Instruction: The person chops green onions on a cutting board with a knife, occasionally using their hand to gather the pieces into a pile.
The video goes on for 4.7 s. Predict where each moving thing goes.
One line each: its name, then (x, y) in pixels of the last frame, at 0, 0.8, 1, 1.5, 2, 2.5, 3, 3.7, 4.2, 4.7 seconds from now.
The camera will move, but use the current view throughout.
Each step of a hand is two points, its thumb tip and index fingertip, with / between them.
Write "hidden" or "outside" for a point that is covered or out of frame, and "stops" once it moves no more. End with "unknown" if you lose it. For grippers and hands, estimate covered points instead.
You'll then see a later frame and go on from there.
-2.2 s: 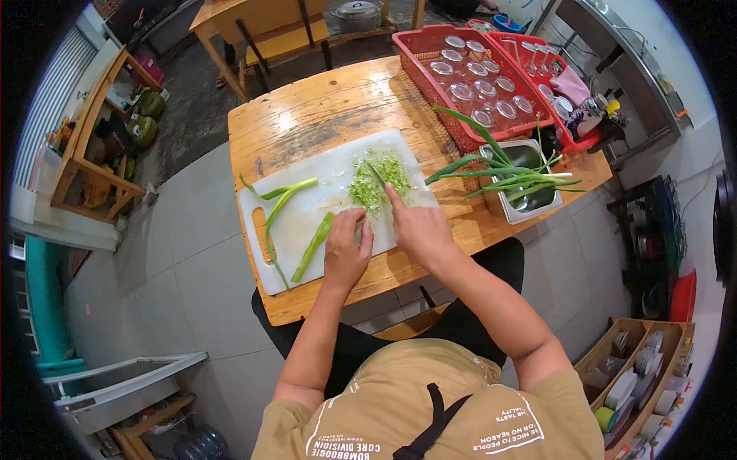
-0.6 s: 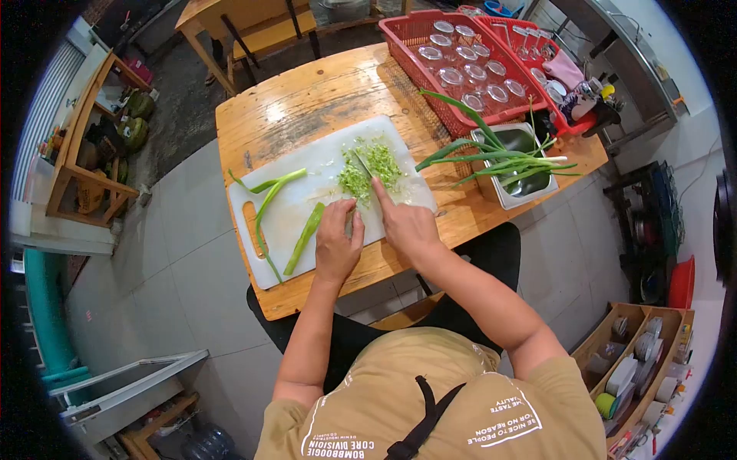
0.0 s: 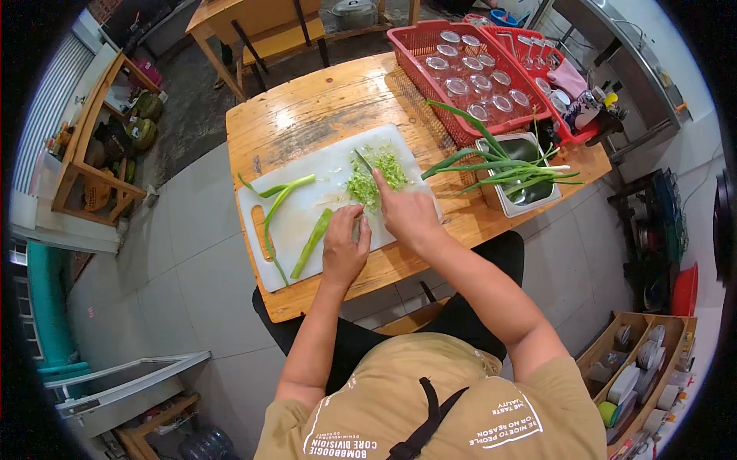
small kitchen knife: (366, 163) (376, 157) (381, 170) (369, 176) (362, 157) (370, 166) (368, 173) (368, 159) (385, 173) (384, 176)
right hand: (387, 202)/(379, 169) (392, 192)/(387, 162) (402, 202)/(393, 168) (390, 213)/(380, 176) (386, 194)/(375, 161) (394, 208)/(384, 173) (394, 209)/(381, 177) (392, 199)/(381, 165) (403, 212)/(397, 179) (402, 226)/(399, 186)

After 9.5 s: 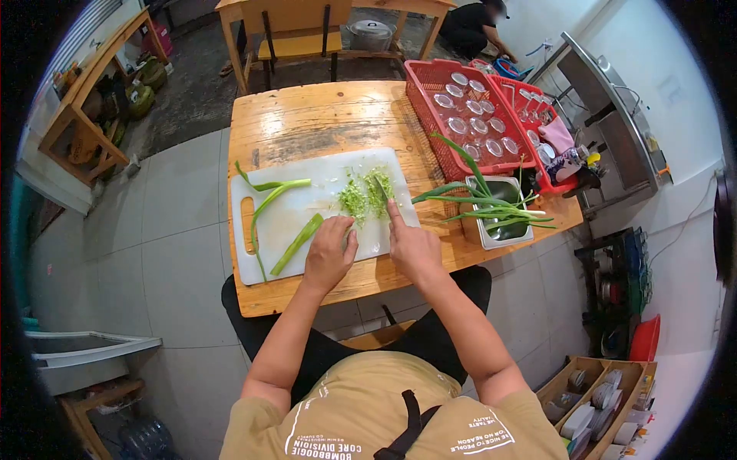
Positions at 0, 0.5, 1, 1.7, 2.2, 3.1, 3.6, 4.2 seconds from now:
small kitchen knife: (383, 192) (375, 196) (371, 196) (366, 180) (368, 191) stops
right hand: (391, 232)/(389, 198) (388, 236)/(384, 201) (383, 234)/(382, 202) (380, 220)/(378, 187) (383, 231)/(378, 197) (385, 235)/(382, 204) (385, 240)/(383, 202) (381, 235)/(379, 199)

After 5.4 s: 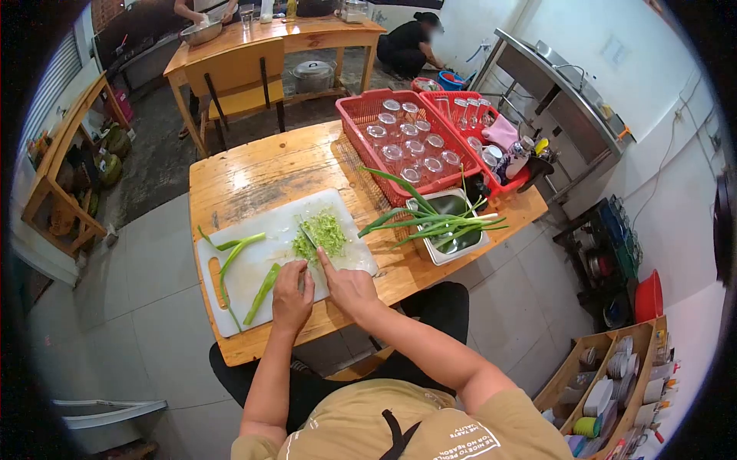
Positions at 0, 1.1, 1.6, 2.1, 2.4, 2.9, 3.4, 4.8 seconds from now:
small kitchen knife: (310, 240) (309, 234) (305, 226) (317, 244) (315, 248) stops
right hand: (334, 276)/(323, 241) (330, 267)/(322, 236) (325, 257)/(317, 228) (336, 276)/(329, 243) (333, 285)/(326, 251) (327, 277)/(322, 246) stops

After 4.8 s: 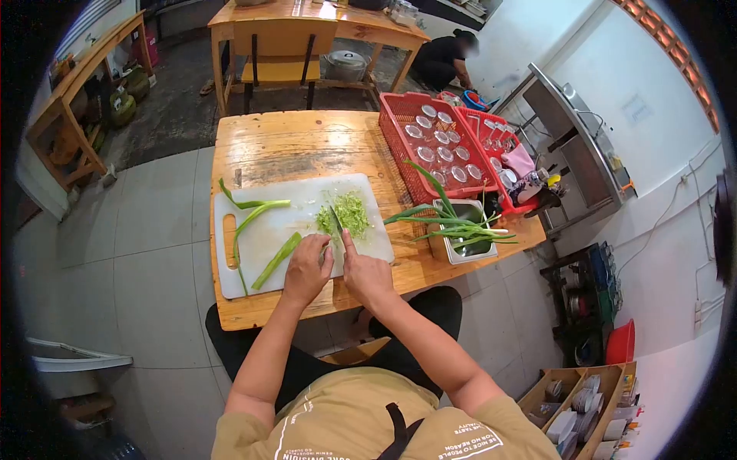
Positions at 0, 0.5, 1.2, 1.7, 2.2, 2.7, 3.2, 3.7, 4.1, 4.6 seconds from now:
small kitchen knife: (337, 222) (338, 226) (335, 222) (339, 222) (333, 220) (334, 224) (341, 220) (342, 220) (344, 217) (352, 220)
right hand: (348, 259)/(348, 227) (347, 264)/(348, 231) (344, 259)/(345, 226) (347, 258)/(350, 228) (345, 259)/(344, 227) (349, 262)/(343, 228) (352, 262)/(351, 228) (357, 261)/(353, 228) (357, 256)/(353, 224) (364, 257)/(361, 224)

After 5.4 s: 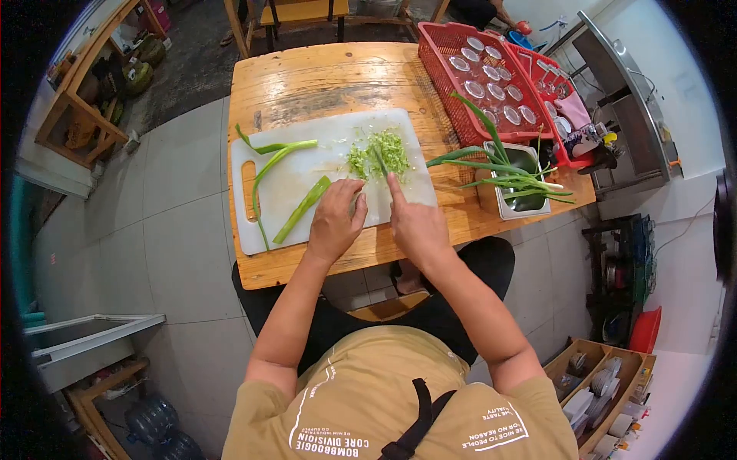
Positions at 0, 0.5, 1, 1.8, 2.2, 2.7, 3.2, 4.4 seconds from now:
right hand: (393, 207)/(392, 172) (393, 202)/(392, 164) (392, 200)/(388, 163) (393, 202)/(395, 163) (397, 206)/(394, 165) (400, 197)/(398, 161) (402, 194)/(400, 158) (396, 204)/(396, 169)

